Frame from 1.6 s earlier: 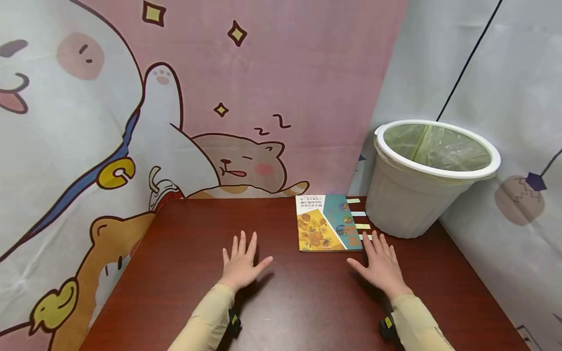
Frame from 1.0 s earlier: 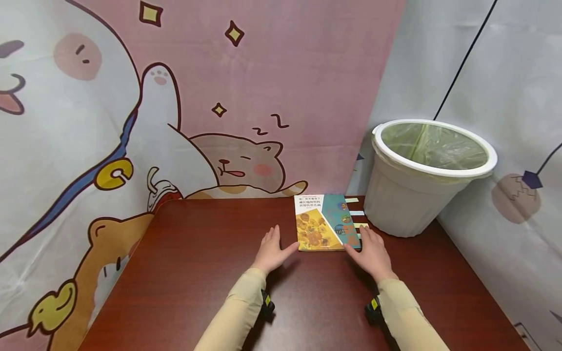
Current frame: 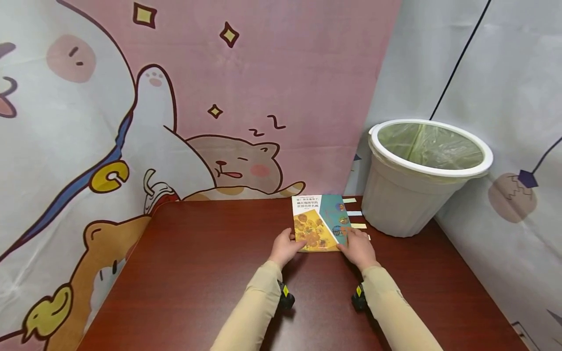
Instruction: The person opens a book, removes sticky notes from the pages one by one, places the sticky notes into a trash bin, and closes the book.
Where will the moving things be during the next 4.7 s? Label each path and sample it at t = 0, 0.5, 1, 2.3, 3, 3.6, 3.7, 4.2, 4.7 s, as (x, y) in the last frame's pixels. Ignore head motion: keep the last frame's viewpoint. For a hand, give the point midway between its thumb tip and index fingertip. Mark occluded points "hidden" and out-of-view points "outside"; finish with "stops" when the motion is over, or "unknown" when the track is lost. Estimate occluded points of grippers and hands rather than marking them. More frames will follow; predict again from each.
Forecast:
art book with sunflower cover and index tabs: (322, 222) (321, 223) (320, 222) (306, 231) (304, 256) (305, 261) stops
left hand: (301, 236) (303, 240) (302, 241) (283, 258) (282, 287) (279, 295) stops
right hand: (346, 241) (345, 239) (355, 236) (346, 253) (347, 282) (347, 289) (345, 289) (349, 266) (344, 257)

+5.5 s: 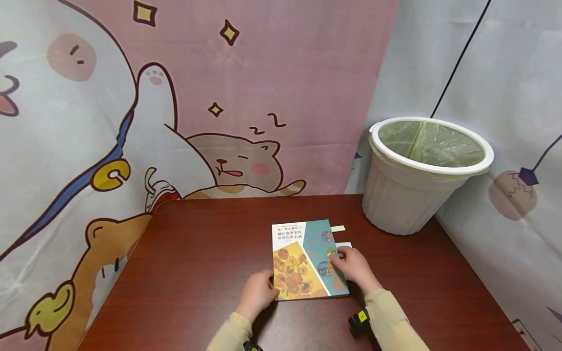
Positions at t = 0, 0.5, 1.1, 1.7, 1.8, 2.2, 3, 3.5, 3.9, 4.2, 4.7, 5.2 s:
left hand: (277, 290) (277, 289) (277, 289) (277, 288) (277, 288) (277, 288) (286, 280) (326, 280) (315, 267) (301, 263) (285, 267) (283, 268)
right hand: (338, 258) (336, 254) (335, 245) (333, 236) (332, 236) (331, 233) (330, 233) (325, 231) (319, 225) (324, 218) (337, 223) (334, 235)

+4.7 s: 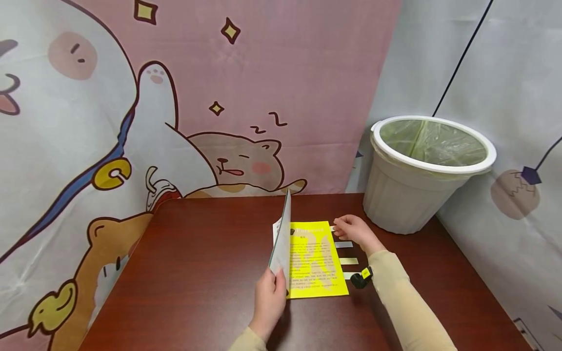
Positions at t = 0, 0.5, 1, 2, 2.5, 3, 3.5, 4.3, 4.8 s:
art book with sunflower cover and index tabs: (306, 258) (306, 258) (296, 257) (274, 258) stops
left hand: (286, 266) (284, 267) (268, 270) (208, 281) (238, 266) (277, 275) (278, 277) unknown
right hand: (338, 222) (335, 234) (311, 236) (269, 272) (268, 273) (273, 275) (292, 249) (331, 231) (327, 240)

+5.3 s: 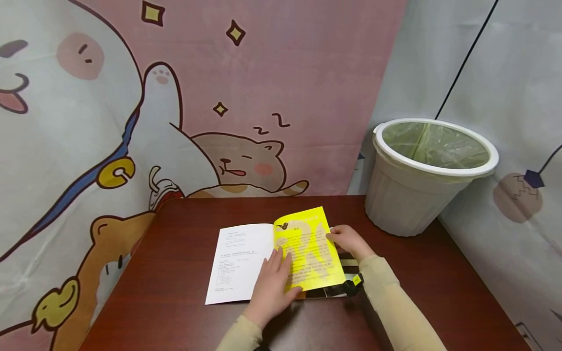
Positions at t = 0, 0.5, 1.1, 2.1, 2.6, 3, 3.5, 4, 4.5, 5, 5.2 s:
left hand: (299, 273) (322, 275) (292, 265) (235, 275) (217, 265) (253, 256) (271, 271) (273, 270) unknown
right hand: (328, 238) (327, 235) (318, 222) (271, 273) (272, 276) (272, 275) (273, 275) (274, 276) (293, 259) (303, 254) (299, 252)

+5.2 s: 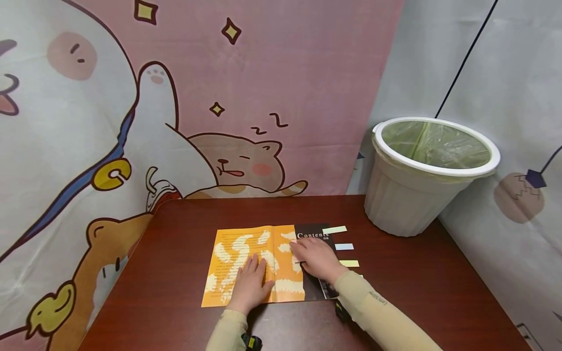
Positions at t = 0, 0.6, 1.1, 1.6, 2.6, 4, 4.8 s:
pink square sticky note: (298, 252) (297, 246) (303, 244) (308, 243) (319, 242) (433, 121) hidden
right hand: (298, 253) (300, 251) (307, 248) (316, 245) (327, 244) (453, 122) (447, 119)

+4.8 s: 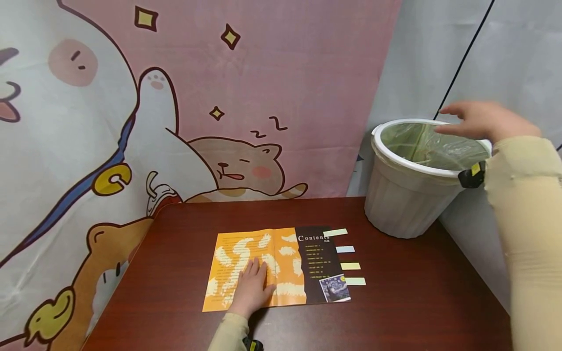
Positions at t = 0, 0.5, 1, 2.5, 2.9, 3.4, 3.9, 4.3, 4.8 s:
right hand: (445, 120) (433, 120) (406, 134) (328, 248) (323, 264) (324, 271) (324, 271) (324, 271) (324, 261)

